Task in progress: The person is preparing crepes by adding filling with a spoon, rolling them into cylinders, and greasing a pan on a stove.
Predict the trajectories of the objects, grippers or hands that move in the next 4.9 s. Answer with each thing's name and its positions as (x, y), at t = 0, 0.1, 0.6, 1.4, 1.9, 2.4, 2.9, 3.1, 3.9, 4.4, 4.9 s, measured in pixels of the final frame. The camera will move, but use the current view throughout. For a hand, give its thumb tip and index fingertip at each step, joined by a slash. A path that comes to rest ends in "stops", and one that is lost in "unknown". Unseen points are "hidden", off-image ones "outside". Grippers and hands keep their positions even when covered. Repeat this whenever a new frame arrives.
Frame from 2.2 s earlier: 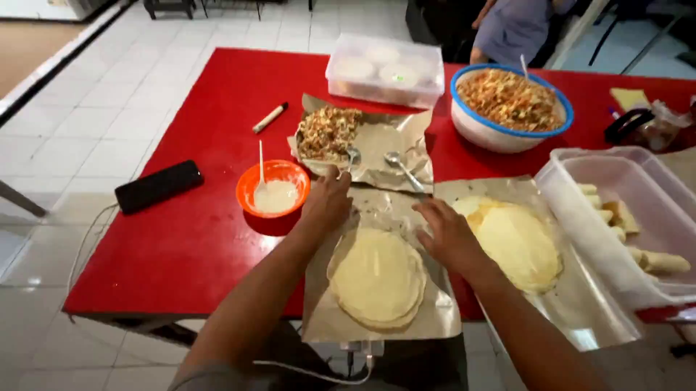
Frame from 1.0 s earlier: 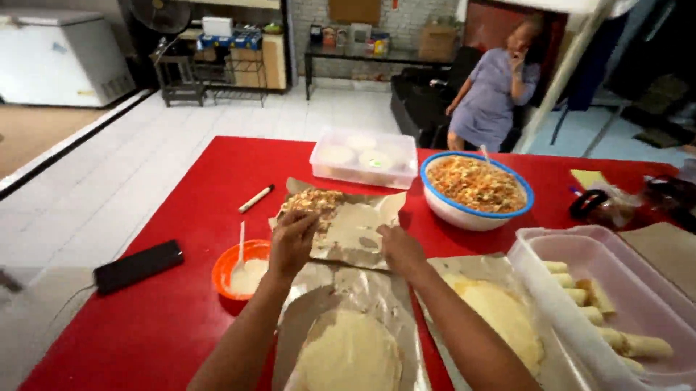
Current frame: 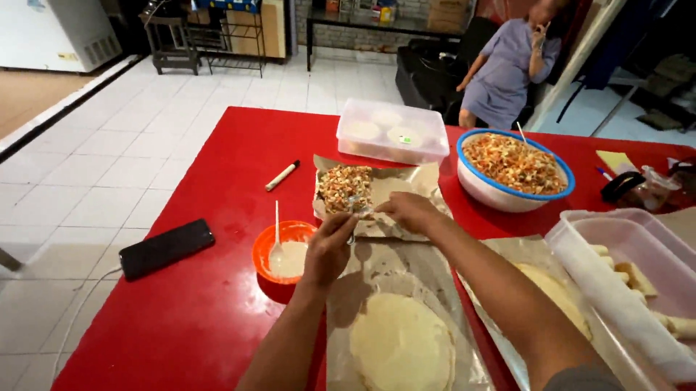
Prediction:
small metal spoon: (352, 211) (354, 214) (377, 228) (374, 233) (372, 229) (370, 227) (375, 215) (375, 218) (373, 233) (383, 337) (393, 350)
small metal spoon: (373, 211) (384, 214) (402, 204) (431, 188) (418, 206) (403, 211) (417, 222) (433, 270) (433, 359) (461, 370) outside
spoonful of vegetable filling: hidden hidden (388, 213) (388, 213) (388, 213) (382, 212) (395, 219) (409, 266) (409, 369) (414, 377) (417, 378)
left hand: (347, 229)/(358, 220) (349, 229)/(360, 219) (374, 250)/(384, 241) (373, 249)/(383, 238) (368, 248)/(380, 236) (368, 246)/(378, 238) (364, 240)/(378, 229) (369, 236)/(378, 229) (364, 241)/(371, 237) (366, 354)/(370, 344) (372, 365)/(376, 359)
right hand: (388, 210)/(377, 212) (400, 213)/(388, 214) (403, 199)/(392, 191) (445, 197)/(437, 190) (429, 209)/(422, 203) (410, 210)/(404, 210) (428, 221)/(421, 218) (448, 271)/(441, 267) (450, 373)/(449, 369) (489, 387)/(483, 376) outside

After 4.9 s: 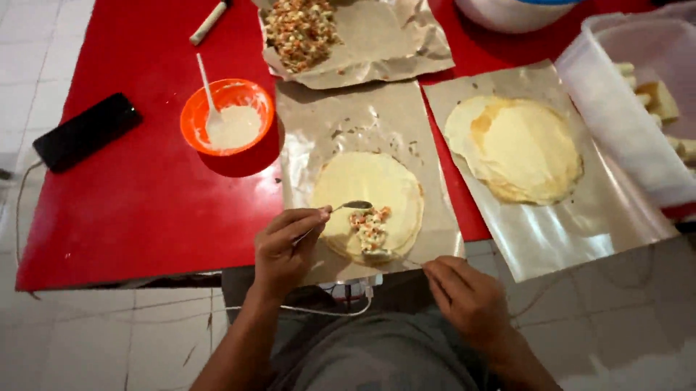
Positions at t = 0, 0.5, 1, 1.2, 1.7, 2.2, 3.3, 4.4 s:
small metal spoon: (338, 207) (335, 216) (331, 207) (329, 205) (331, 202) (307, 218) (315, 225) (317, 226)
small metal spoon: (402, 258) (403, 230) (402, 213) (394, 213) (398, 214) (436, 205) (422, 207) (402, 205)
spoonful of vegetable filling: (371, 230) (366, 220) (353, 213) (357, 213) (364, 213) (369, 212) (367, 216) (365, 216)
left hand: (324, 224)/(326, 218) (324, 229)/(325, 221) (319, 225)/(321, 218) (316, 220)/(317, 213) (317, 211)/(319, 211) (290, 234)/(283, 228) (303, 239)/(302, 232) (304, 237)/(302, 229)
right hand: (429, 272)/(427, 266) (431, 246)/(432, 242) (434, 230)/(433, 223) (423, 225)/(421, 219) (425, 225)/(421, 221) (463, 219)/(464, 207) (444, 220)/(445, 207) (428, 221)/(423, 207)

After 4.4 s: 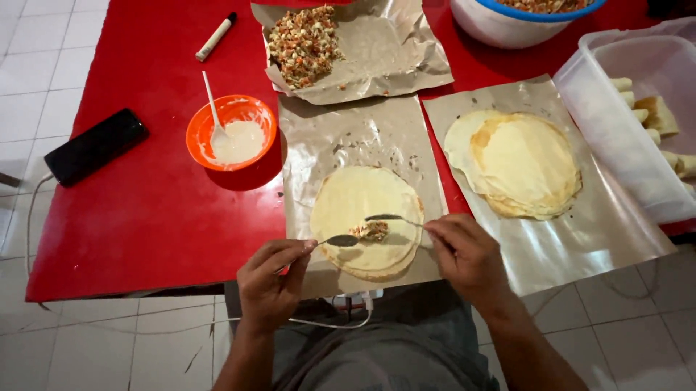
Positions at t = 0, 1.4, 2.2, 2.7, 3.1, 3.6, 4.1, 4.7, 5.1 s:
small metal spoon: (322, 242) (364, 81) (362, 75) stops
small metal spoon: (407, 220) (387, 70) stops
left hand: (309, 254)/(308, 246) (367, 102)/(375, 97) (416, 225)/(427, 231) (416, 214)/(417, 219) (388, 208)/(389, 211) (359, 214)/(368, 223) (360, 217)/(375, 206) (363, 204)/(384, 184) (379, 194)/(395, 162)
right hand: (432, 236)/(428, 223) (463, 124)/(445, 117) (427, 294)/(418, 267) (398, 304)/(395, 267) (382, 301)/(378, 267) (374, 303)/(370, 272) (378, 300)/(373, 280) (378, 305)/(372, 286) (383, 306)/(378, 288)

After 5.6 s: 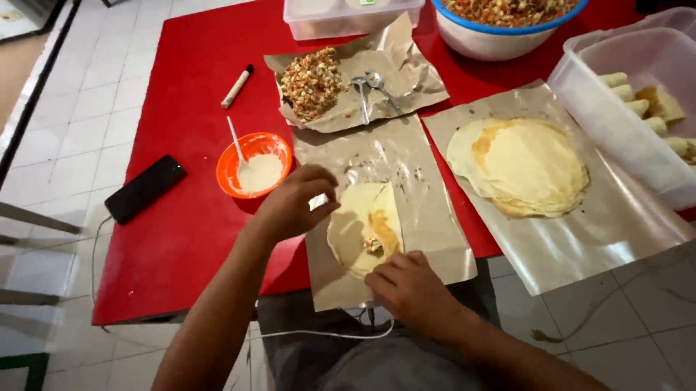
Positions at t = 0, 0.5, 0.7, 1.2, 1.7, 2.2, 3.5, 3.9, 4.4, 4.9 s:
thin pale yellow crepe: (365, 230) (367, 228) (367, 227) (372, 226) (379, 230) (379, 227) (381, 235) stops
left hand: (339, 204)/(332, 203) (330, 252)/(339, 245) (339, 261)/(344, 257) (357, 233)/(362, 232) (385, 224)/(388, 225) (348, 184)/(367, 171) (344, 198)/(352, 192) (344, 202)/(354, 195) (345, 209)/(356, 202) (349, 214)/(364, 202)
right hand: (380, 283)/(378, 290) (372, 277)/(369, 278) (382, 281)/(375, 283) (376, 284)/(370, 275) (390, 281)/(386, 269) (392, 285)/(387, 279) (387, 224)/(393, 225) (386, 225)/(394, 226) (398, 205)/(396, 200) (419, 198)/(415, 188)

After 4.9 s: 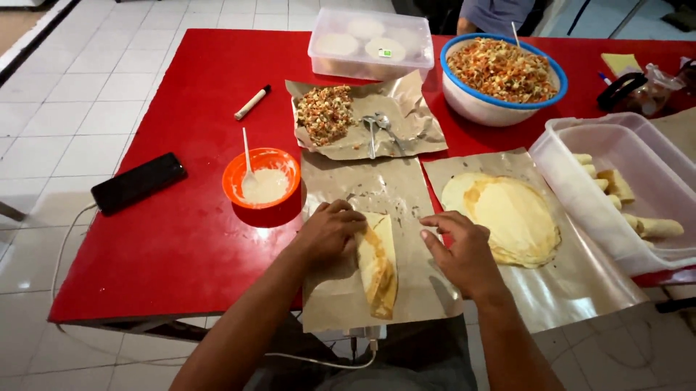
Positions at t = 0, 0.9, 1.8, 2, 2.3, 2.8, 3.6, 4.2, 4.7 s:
left hand: (353, 241)/(367, 231) (216, 183)/(202, 171) (217, 182)/(204, 171) (210, 184)/(198, 175) (206, 185)/(195, 177) (207, 185)/(195, 177) (208, 185)/(194, 177) (211, 184)/(194, 177) (216, 181)/(199, 173)
right hand: (426, 235)/(422, 225) (308, 188)/(285, 190) (430, 216)/(397, 219) (432, 222)/(396, 227) (436, 212)/(394, 216) (414, 205)/(386, 205) (397, 211)/(356, 218) (370, 210)/(346, 211) (300, 177)/(282, 182)

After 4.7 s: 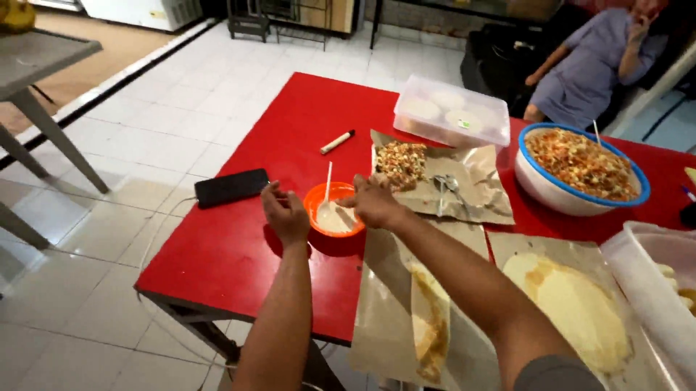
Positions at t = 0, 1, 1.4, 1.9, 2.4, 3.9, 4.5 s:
left hand: (288, 195)/(277, 185) (290, 194)/(281, 185) (289, 193)/(280, 183) (290, 193)/(280, 182) (284, 194)/(274, 184) (402, 343)/(419, 333) (406, 357)/(433, 348)
right hand: (359, 209)/(342, 210) (459, 276)/(428, 268) (443, 281)/(411, 260) (447, 261)/(417, 257) (452, 272)/(431, 257) (466, 342)/(452, 335) (433, 367)/(423, 340)

